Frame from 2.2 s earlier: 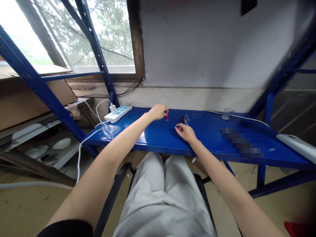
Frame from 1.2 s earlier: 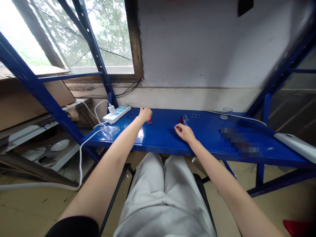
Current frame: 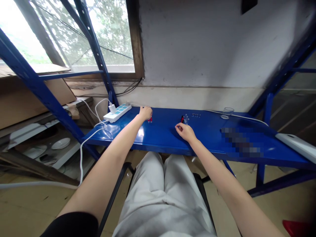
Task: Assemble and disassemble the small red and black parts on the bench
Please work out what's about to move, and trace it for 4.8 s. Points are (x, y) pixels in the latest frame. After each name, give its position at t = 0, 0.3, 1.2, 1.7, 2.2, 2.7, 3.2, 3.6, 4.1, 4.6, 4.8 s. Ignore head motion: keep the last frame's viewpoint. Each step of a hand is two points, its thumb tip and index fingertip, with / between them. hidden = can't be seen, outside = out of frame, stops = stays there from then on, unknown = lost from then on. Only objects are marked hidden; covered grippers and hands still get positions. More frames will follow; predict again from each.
small black cylindrical part: hidden (182, 120) (182, 120) (181, 120) (178, 123) (165, 123) (168, 124) (168, 124) (169, 124) (175, 123) (175, 124)
thin clear tube insert: hidden hidden hidden hidden hidden (186, 124) (178, 122) (176, 123) (176, 123) (177, 123) hidden
left hand: (150, 116)/(151, 116) (150, 116)/(151, 116) (165, 113)/(166, 111) (182, 127)/(186, 118) (177, 123)/(178, 124) (167, 122)/(166, 122) (169, 124)/(169, 123) (169, 124)/(170, 123) (170, 123)/(171, 122) (172, 127)/(176, 117) (172, 128)/(177, 119)
right hand: (177, 128)/(176, 128) (177, 128)/(176, 128) (182, 124)/(182, 128) (191, 125)/(190, 126) (187, 126)/(188, 127) (185, 125)/(186, 125) (182, 125)/(182, 126) (179, 126)/(180, 127) stops

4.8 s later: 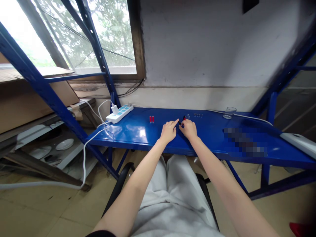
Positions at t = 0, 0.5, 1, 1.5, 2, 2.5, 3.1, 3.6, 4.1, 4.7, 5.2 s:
small black cylindrical part: (178, 124) (178, 124) (177, 125) (176, 125) (177, 126) (165, 118) (156, 120) stops
left hand: (175, 128)/(179, 119) (176, 127)/(179, 121) (175, 125)/(176, 124) (175, 126)/(176, 125) (176, 127)/(177, 125) (164, 115)/(165, 116) (155, 116)/(157, 117) (155, 116)/(157, 116) (155, 117)/(156, 117) (168, 112)/(170, 111) (182, 124)/(186, 115)
right hand: (181, 125)/(182, 126) (180, 125)/(181, 126) (179, 126)/(180, 127) (179, 127)/(180, 127) (179, 127)/(180, 127) (177, 125)/(177, 124) (178, 125)/(177, 126) (178, 125)/(177, 127) (178, 124)/(178, 126) (187, 124)/(186, 127) (188, 126)/(187, 124)

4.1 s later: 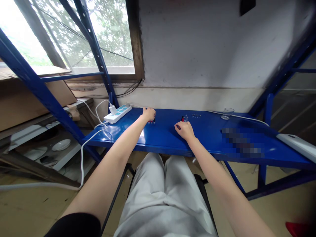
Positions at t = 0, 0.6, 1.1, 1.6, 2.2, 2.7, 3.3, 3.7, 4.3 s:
small red cylindrical part: (183, 120) (183, 120) (183, 120) (181, 121) (177, 122) (174, 117) (169, 122) stops
thin clear tube insert: hidden hidden hidden hidden hidden (185, 121) (185, 121) (185, 121) (177, 121)
left hand: (153, 118)/(155, 118) (166, 112)/(168, 112) (180, 125)/(184, 116) (180, 122)/(181, 122) (177, 123)/(174, 118) (173, 118)/(172, 118) (167, 124)/(168, 123) stops
right hand: (176, 125)/(176, 127) (185, 124)/(184, 127) (186, 127)/(185, 125) (185, 126)/(184, 125) (184, 126)/(184, 124) (184, 126)/(183, 123) (183, 125)/(183, 123) (183, 125)/(183, 122) (181, 122)/(180, 122)

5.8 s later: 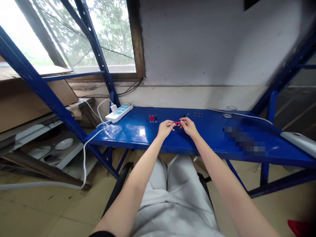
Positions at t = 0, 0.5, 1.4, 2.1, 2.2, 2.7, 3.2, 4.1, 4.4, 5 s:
small red cylindrical part: (177, 123) (180, 121) (159, 119) stops
left hand: (175, 124)/(174, 123) (179, 121)/(178, 120) (158, 116)/(159, 116) (158, 116)/(159, 116) (158, 116)/(159, 116) (158, 116)/(159, 116) (159, 116)/(159, 116) (178, 118)/(181, 111) (183, 122)/(185, 112) (183, 120)/(186, 116)
right hand: (180, 121)/(180, 120) (183, 122)/(181, 120) (184, 124)/(181, 120) (184, 124)/(181, 120) (184, 124)/(181, 120) (184, 124)/(181, 121) (184, 124)/(181, 121) (191, 123)/(192, 118) (190, 124)/(190, 118) (189, 125)/(188, 119)

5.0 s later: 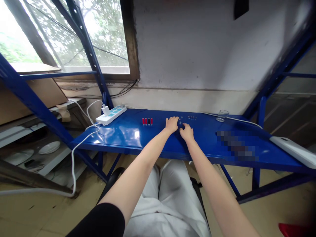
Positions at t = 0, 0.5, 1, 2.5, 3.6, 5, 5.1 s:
small black cylindrical part: (178, 122) (173, 123) (163, 125) (167, 127) (173, 117) (154, 122) (154, 122)
thin clear tube insert: (180, 123) (180, 123) (180, 121) (173, 125) (175, 120) (154, 124) (154, 124)
left hand: (176, 124)/(179, 119) (174, 124)/(173, 124) (166, 124)/(165, 125) (168, 126)/(167, 125) (172, 115)/(171, 115) (155, 120)/(155, 120) (155, 120)/(155, 120)
right hand: (182, 129)/(182, 123) (177, 127)/(178, 124) (175, 124)/(178, 122) (177, 121)/(178, 123) stops

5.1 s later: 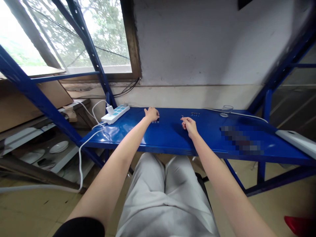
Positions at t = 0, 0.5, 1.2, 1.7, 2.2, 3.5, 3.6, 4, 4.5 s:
small black cylindrical part: (158, 119) (158, 119) (158, 119) (158, 119) (158, 119) (158, 121) (158, 122) (161, 123) (163, 124)
thin clear tube insert: (158, 122) (158, 122) (158, 122) (158, 122) (158, 122) hidden hidden (165, 123) (167, 124)
left hand: (159, 118)/(159, 117) (157, 110)/(159, 110) (152, 119)/(155, 124) (153, 120)/(155, 124) (151, 119)/(154, 124) (155, 119)/(153, 116) (158, 121)/(157, 117) (160, 122)/(161, 120) (162, 124)/(162, 122)
right hand: (182, 117)/(182, 120) (182, 118)/(182, 120) (182, 118)/(181, 121) (182, 118)/(181, 121) (174, 120)/(174, 119) (159, 123)/(160, 124) (161, 123)/(161, 124) (167, 123)/(166, 123) (170, 121)/(170, 127)

